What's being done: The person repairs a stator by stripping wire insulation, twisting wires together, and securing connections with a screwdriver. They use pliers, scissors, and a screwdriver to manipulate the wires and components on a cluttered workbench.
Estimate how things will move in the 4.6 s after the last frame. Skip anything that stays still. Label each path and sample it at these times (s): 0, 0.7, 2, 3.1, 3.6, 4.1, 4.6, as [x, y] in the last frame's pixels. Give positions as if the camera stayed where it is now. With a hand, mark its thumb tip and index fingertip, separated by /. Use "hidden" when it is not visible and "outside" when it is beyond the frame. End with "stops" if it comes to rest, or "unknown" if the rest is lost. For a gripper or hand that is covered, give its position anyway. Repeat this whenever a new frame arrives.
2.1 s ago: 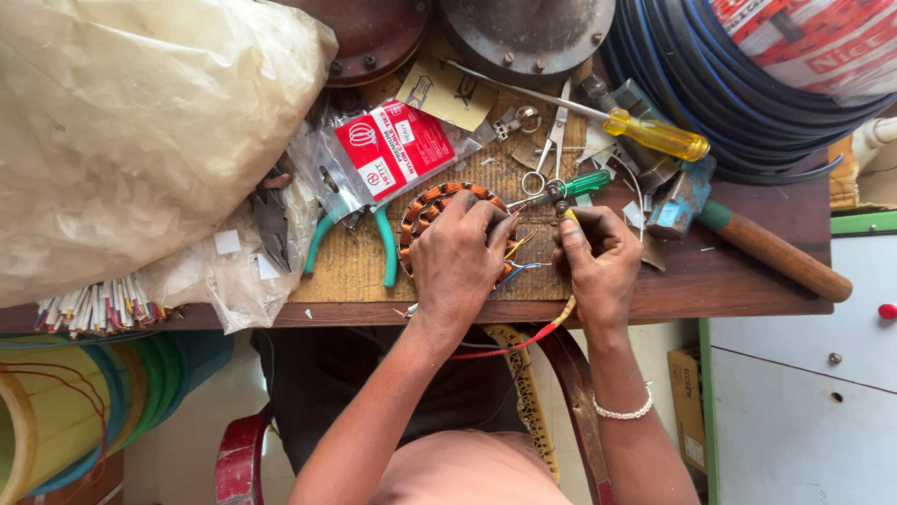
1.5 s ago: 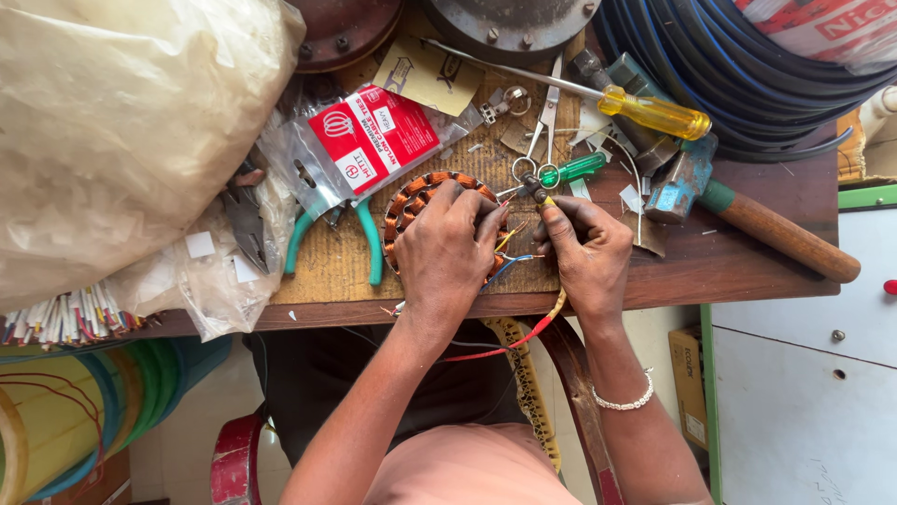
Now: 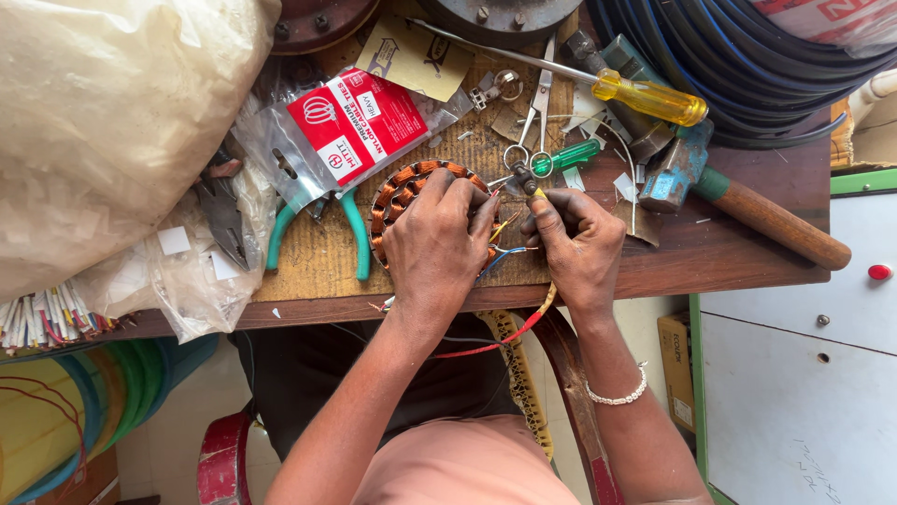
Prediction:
yellow-taped electrode tool with red cable: [538, 196] [537, 195] [536, 194] [534, 195] [535, 195] [596, 180] [597, 181]
right hand: [535, 201]/[533, 200] [534, 199]/[531, 200] [534, 200]/[531, 201] [530, 200]/[530, 203] [530, 200]/[531, 204] [592, 183]/[589, 177] [601, 183]/[590, 174]

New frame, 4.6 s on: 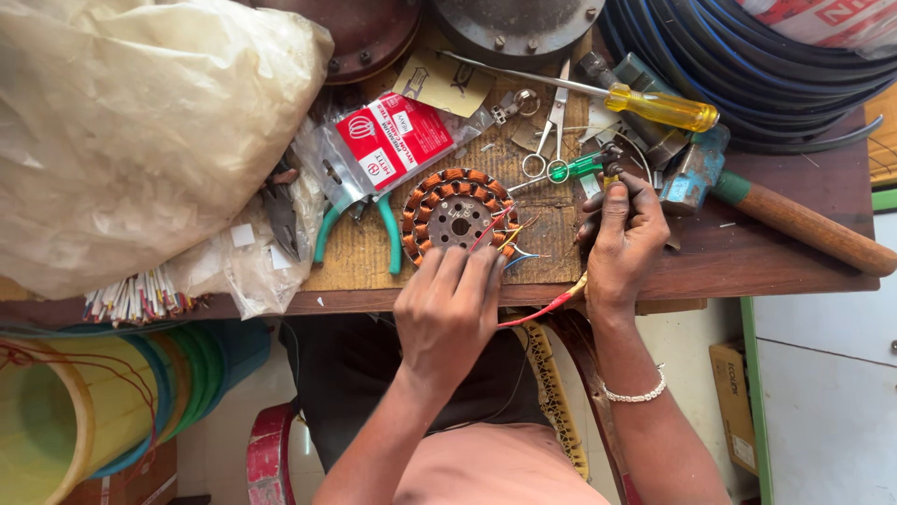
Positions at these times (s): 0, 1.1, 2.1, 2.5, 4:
yellow-taped electrode tool with red cable: [612, 182] [568, 221] [560, 219] stops
left hand: [504, 259]/[489, 250] [516, 232]/[504, 227] stops
right hand: [615, 184]/[606, 177] [564, 226]/[567, 211] [557, 228]/[563, 210] stops

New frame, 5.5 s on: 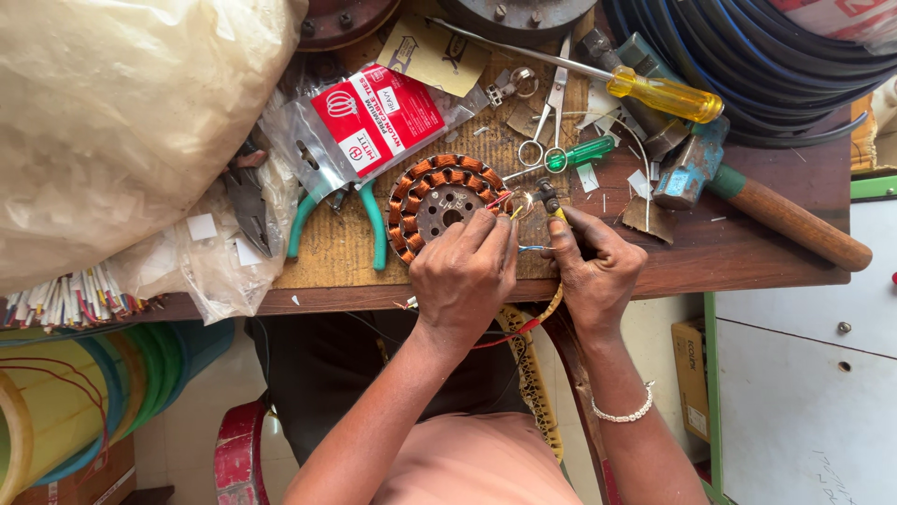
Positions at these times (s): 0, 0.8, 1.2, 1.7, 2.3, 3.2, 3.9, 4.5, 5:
yellow-taped electrode tool with red cable: [556, 215] [557, 215] [612, 203] [611, 185] [608, 199] [582, 228] [573, 229] stops
left hand: [512, 225]/[501, 225] [510, 227]/[501, 228] [521, 231]/[504, 210] [529, 251]/[532, 228] [520, 242]/[528, 220] [531, 237]/[518, 231] [532, 232]/[514, 238] stops
right hand: [553, 222]/[560, 204] [553, 223]/[560, 207] [598, 211]/[604, 199] [619, 192]/[609, 183] [620, 197]/[613, 188] [577, 237]/[580, 227] [568, 236]/[574, 224] [562, 234]/[570, 226] [560, 235]/[570, 228]

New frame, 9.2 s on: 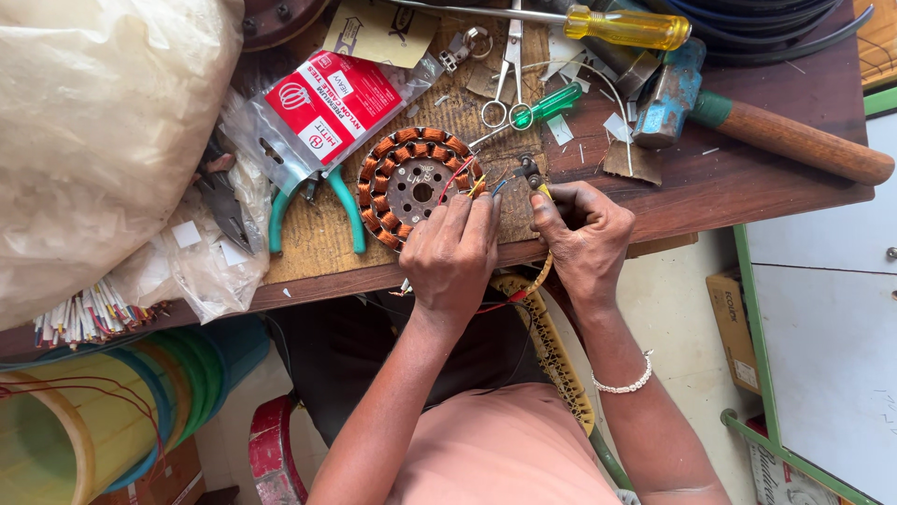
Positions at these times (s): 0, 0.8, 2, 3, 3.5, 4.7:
left hand: [495, 199]/[481, 198] [495, 199]/[482, 199] [493, 202]/[483, 197] [487, 199]/[482, 201] [485, 200]/[482, 201] [400, 236]/[388, 215]
right hand: [534, 196]/[540, 192] [535, 197]/[541, 195] [535, 197]/[542, 196] [533, 199]/[544, 199] [533, 199]/[544, 200] [581, 147]/[580, 148]

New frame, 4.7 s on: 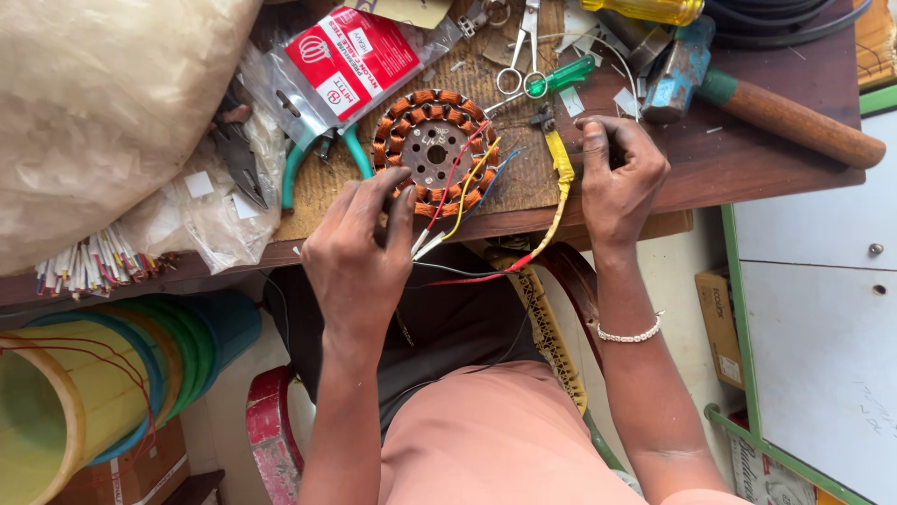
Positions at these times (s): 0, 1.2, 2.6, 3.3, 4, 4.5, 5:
copper-wound stator with coloured lead wires: [436, 153] [421, 163] stops
small metal scraper blade: hidden [539, 118] [616, 146] [620, 147] [626, 152] hidden hidden
left hand: [409, 192]/[399, 170] [465, 147]/[451, 144] [469, 145]/[449, 128] [485, 176]/[471, 163] [477, 174]/[470, 158] stops
right hand: [589, 121]/[587, 123] [505, 137]/[495, 113] [566, 165]/[584, 134] [628, 130]/[618, 133] [579, 149]/[590, 140] [520, 157]/[533, 145] [548, 135]/[553, 129]

